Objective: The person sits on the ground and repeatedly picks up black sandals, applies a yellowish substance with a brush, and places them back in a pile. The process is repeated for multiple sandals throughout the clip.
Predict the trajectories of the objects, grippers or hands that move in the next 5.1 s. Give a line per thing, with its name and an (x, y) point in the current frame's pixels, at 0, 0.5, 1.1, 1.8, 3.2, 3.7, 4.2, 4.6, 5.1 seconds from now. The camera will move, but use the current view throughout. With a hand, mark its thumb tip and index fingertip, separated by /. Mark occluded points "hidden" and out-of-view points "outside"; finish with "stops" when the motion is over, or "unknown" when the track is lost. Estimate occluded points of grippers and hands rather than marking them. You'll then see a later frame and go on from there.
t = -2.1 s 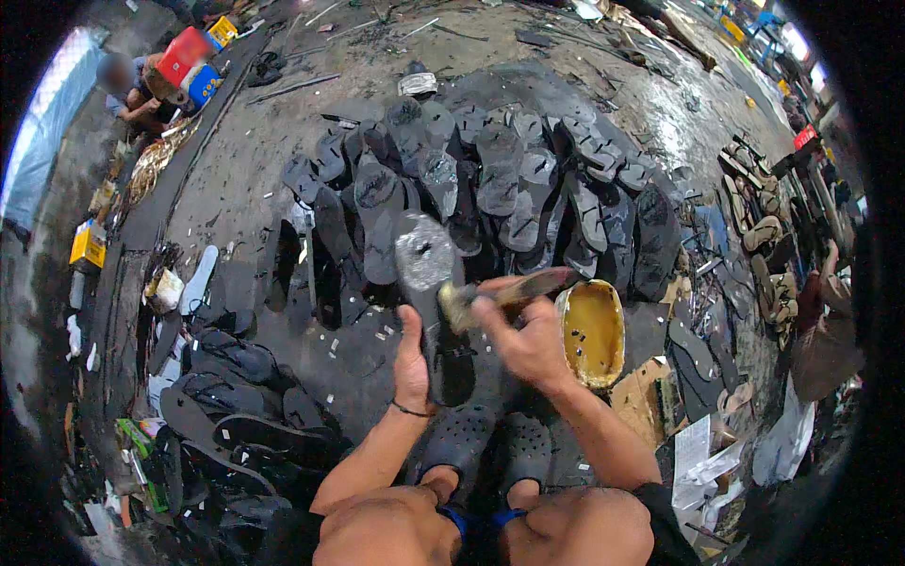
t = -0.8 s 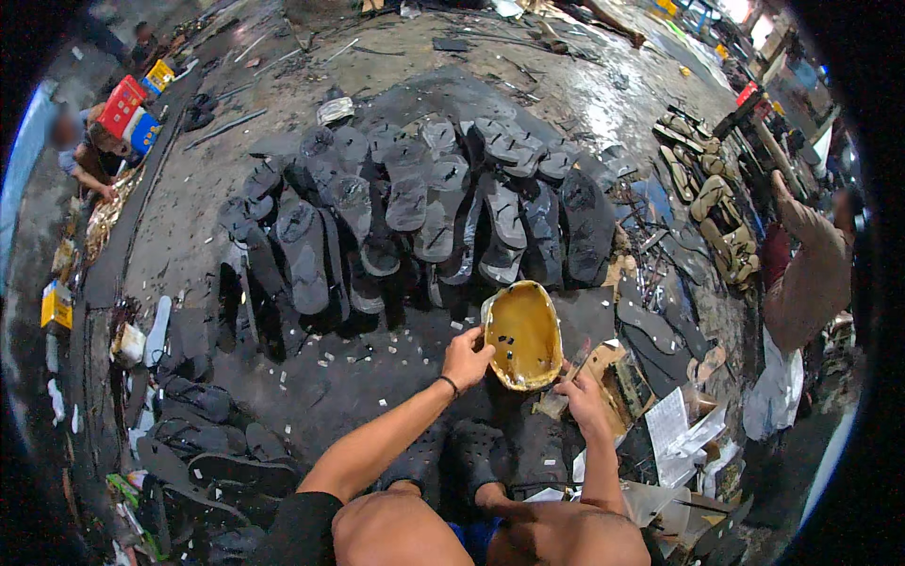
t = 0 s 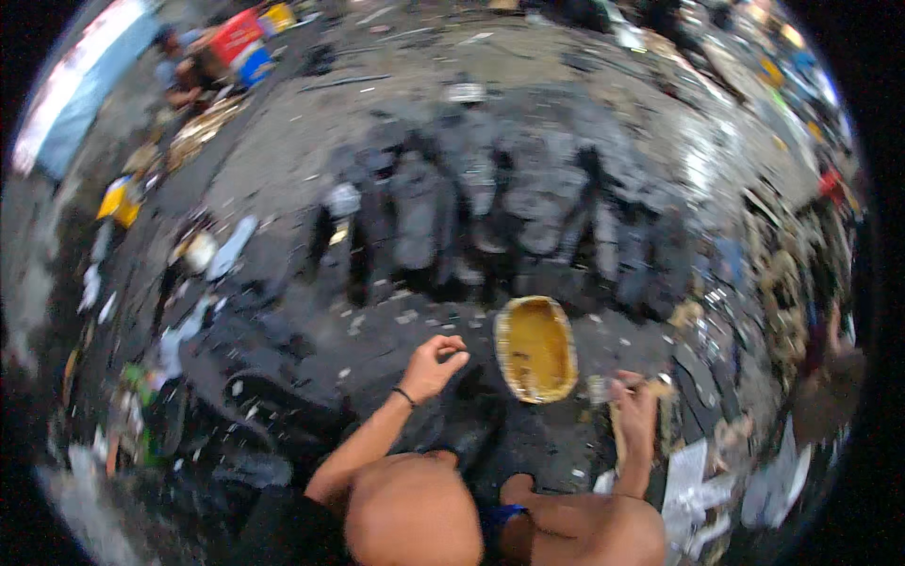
wooden-handled glue brush: (625, 389) (567, 335) (593, 389) (567, 358) (471, 340) (493, 309) (510, 331) (610, 342) (573, 409)
black sandal: hidden hidden (443, 386) (448, 375) (408, 294) (417, 293) (322, 179) (316, 204) (316, 204)
black sandal: hidden hidden hidden hidden hidden hidden hidden (359, 442) (436, 357)
left hand: (467, 361)/(466, 346) (327, 409)/(326, 396) (413, 411)/(392, 395) (475, 380)/(470, 351) (376, 290)/(427, 290) (375, 286)/(424, 286) (286, 208)/(314, 200) (358, 407)/(344, 398) (422, 348)/(419, 333)
right hand: (615, 386)/(620, 374) (552, 341)/(562, 330) (572, 398)/(582, 392) (550, 366)/(553, 357) (468, 331)/(475, 320) (473, 317)/(480, 307) (498, 337)/(503, 329) (579, 342)/(589, 334) (570, 416)/(584, 411)

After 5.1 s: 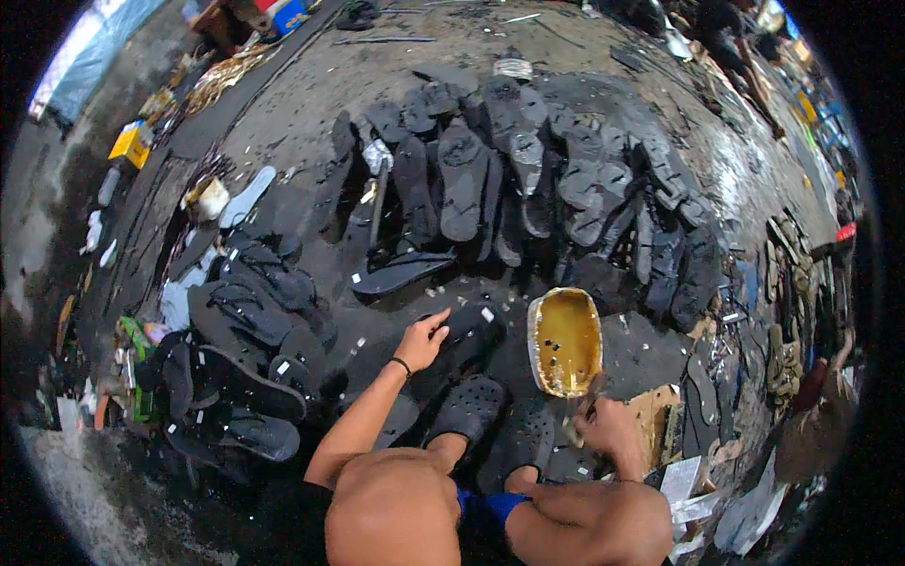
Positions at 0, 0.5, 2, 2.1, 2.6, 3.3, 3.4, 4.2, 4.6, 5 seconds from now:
wooden-handled glue brush: (587, 406) (590, 367) (551, 302) (504, 334) (530, 308) (614, 343) (607, 346) (597, 383) (599, 376) (580, 308)
black sandal: (460, 340) (477, 319) (471, 334) (451, 276) (448, 271) (460, 111) stops
black sandal: hidden hidden hidden hidden hidden hidden hidden (407, 289) (458, 338) (496, 323)
left hand: (444, 328)/(441, 312) (495, 361)/(490, 328) (441, 315)/(486, 329) (432, 270)/(480, 283) (424, 261)/(478, 269) (461, 251)/(466, 263) (455, 308)/(454, 312) (371, 362)/(344, 344) (460, 373)/(446, 345) (477, 294)/(491, 292)
right hand: (584, 413)/(597, 409) (576, 373)/(576, 370) (523, 316)/(525, 309) (503, 325)/(511, 312) (521, 305)/(529, 295) (597, 345)/(605, 337) (592, 348)/(600, 339) (581, 390)/(595, 387) (584, 385)/(591, 379) (541, 314)/(548, 301)

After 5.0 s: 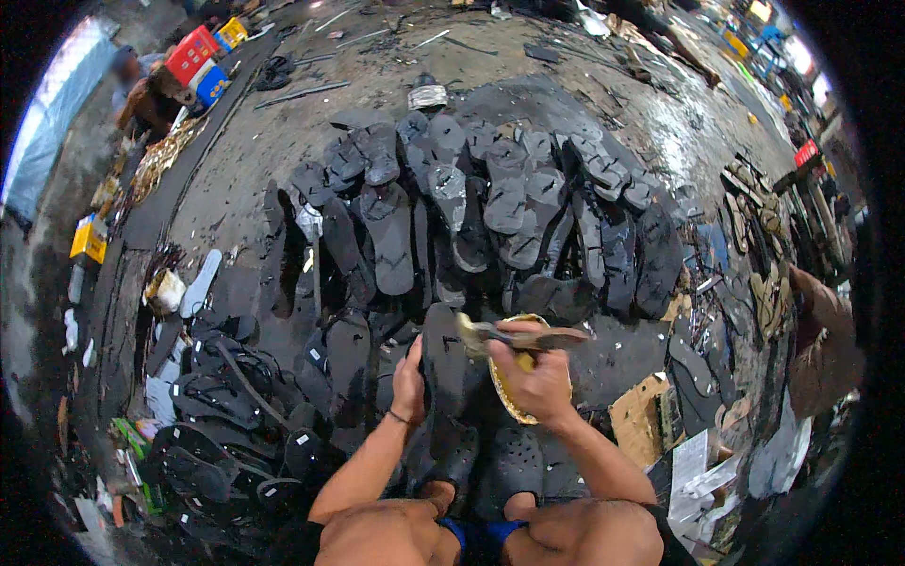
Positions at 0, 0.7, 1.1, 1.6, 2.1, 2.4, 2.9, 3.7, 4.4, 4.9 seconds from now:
wooden-handled glue brush: (520, 337) (465, 373) (475, 348) (458, 381) (539, 338) (572, 353) (558, 391) (514, 323) (493, 332) (490, 338)
black sandal: (447, 365) (422, 367) (414, 340) (408, 323) (400, 246) (412, 245) stops
black sandal: (349, 365) (349, 365) (349, 365) (349, 365) (361, 375) (366, 378) (425, 415) (447, 389) (424, 321) (436, 310)
left hand: (421, 341)/(436, 334) (385, 362)/(412, 355) (369, 354)/(420, 346) (377, 333)/(430, 330) (371, 270)/(391, 262) (363, 415)/(346, 404) (458, 418)/(454, 391) (399, 363)/(431, 356) (384, 333)/(428, 332) (395, 309)/(449, 314)
right hand: (480, 354)/(485, 338) (448, 377)/(447, 373) (455, 359)/(454, 349) (441, 380)/(445, 366) (525, 341)/(527, 333) (550, 358)/(557, 346) (540, 403)/(543, 393) (464, 372)/(470, 361) (458, 357)/(460, 344) (473, 351)/(474, 339)

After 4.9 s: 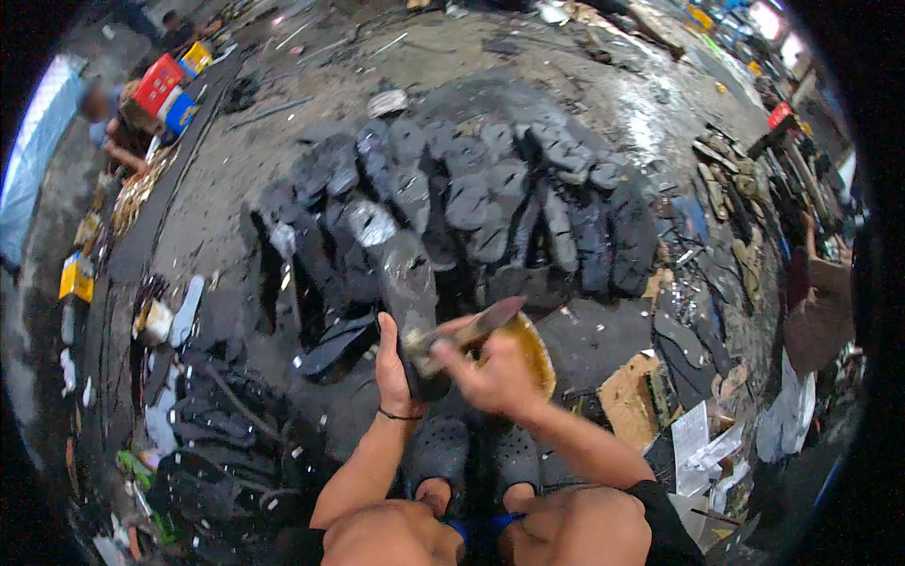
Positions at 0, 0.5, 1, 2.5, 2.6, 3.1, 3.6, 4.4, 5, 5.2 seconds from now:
wooden-handled glue brush: (464, 333) (616, 351) (561, 335) (536, 383) (518, 376) (452, 362) (446, 364) (457, 351) (486, 357) (498, 357)
black sandal: (414, 311) (521, 143) stops
black sandal: hidden hidden hidden (389, 409) (388, 400) (402, 372) (410, 389) (389, 322) (373, 312) (451, 280)
left hand: (370, 314)/(423, 313) (439, 275)/(459, 268) (404, 420)/(394, 409) (432, 422)/(409, 391) (434, 399)/(409, 367) (386, 359)/(412, 346) (378, 362)/(414, 358) (366, 330)/(428, 330) (346, 329)/(398, 320) (397, 338)/(419, 324)
right hand: (447, 347)/(449, 335) (596, 349)/(595, 339) (547, 341)/(547, 330) (517, 395)/(522, 383) (499, 391)/(502, 378) (434, 373)/(437, 358) (442, 363)/(437, 359) (423, 361)/(424, 349) (452, 383)/(458, 376) (483, 353)/(486, 350)

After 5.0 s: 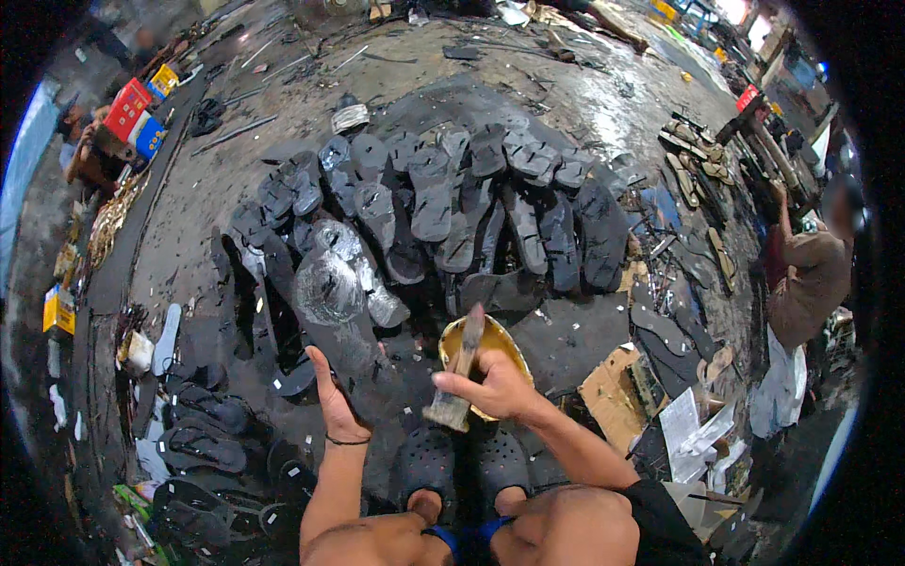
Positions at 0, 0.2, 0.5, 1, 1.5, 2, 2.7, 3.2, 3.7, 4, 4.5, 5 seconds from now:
wooden-handled glue brush: (461, 368) (474, 366) (530, 257) (524, 342) (544, 388) (539, 404) (420, 382) (423, 383) (455, 341) (430, 347) (449, 385) (582, 272)
black sandal: (341, 333) (411, 297) (494, 203) (506, 212) stops
black sandal: hidden hidden (296, 483) (343, 419) (347, 416) (388, 432) (392, 388) (392, 412) (353, 348) (368, 341) (340, 333) (552, 219)
left hand: (320, 350)/(372, 337) (371, 355)/(393, 340) (309, 460)/(277, 429) (294, 411)/(287, 400) (368, 421)/(344, 409) (423, 450)/(400, 426) (363, 379)/(387, 367) (351, 393)/(381, 385) (315, 357)/(376, 344) (331, 351)/(384, 338) (320, 346)/(368, 324) (327, 491)/(291, 462)
right hand: (429, 396)/(435, 389) (459, 364)/(462, 361) (517, 251)/(520, 257) (512, 359)/(520, 348) (527, 404)/(539, 391) (531, 410)/(540, 399) (406, 380)/(403, 366) (436, 362)/(429, 363) (422, 365)/(425, 354) (410, 373)/(409, 356) (425, 399)/(430, 394) (574, 262)/(577, 265)

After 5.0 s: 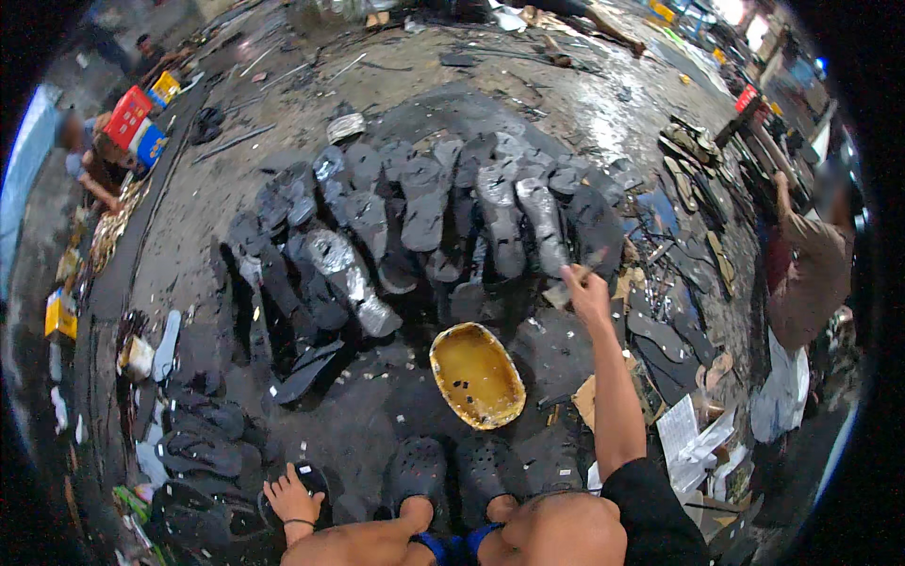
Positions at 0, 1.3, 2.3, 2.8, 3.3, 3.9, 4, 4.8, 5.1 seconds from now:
wooden-handled glue brush: (577, 279) (491, 358) (408, 383) (424, 355) (443, 340) (550, 313) (599, 281) (537, 350) (531, 400)
black sandal: (297, 495) (366, 419) (386, 398) (338, 349) (344, 346) (537, 243) (593, 215) (569, 234) (569, 234)
black sandal: hidden hidden hidden hidden hidden hidden hidden (167, 407) (371, 449)
left hand: (324, 495)/(288, 466) (400, 429)/(404, 395) (358, 397)/(380, 387) (313, 357)/(362, 347) (317, 353)/(360, 337) (348, 375)/(353, 369) (323, 391)/(320, 392) (159, 453)/(140, 431) (357, 497)/(355, 473)
right hand: (568, 268)/(571, 271) (474, 375)/(477, 361) (411, 372)/(410, 366) (409, 367)/(412, 358) (423, 352)/(425, 345) (539, 312)/(540, 309) (582, 281)/(583, 278) (510, 362)/(519, 357) (521, 403)/(534, 397)

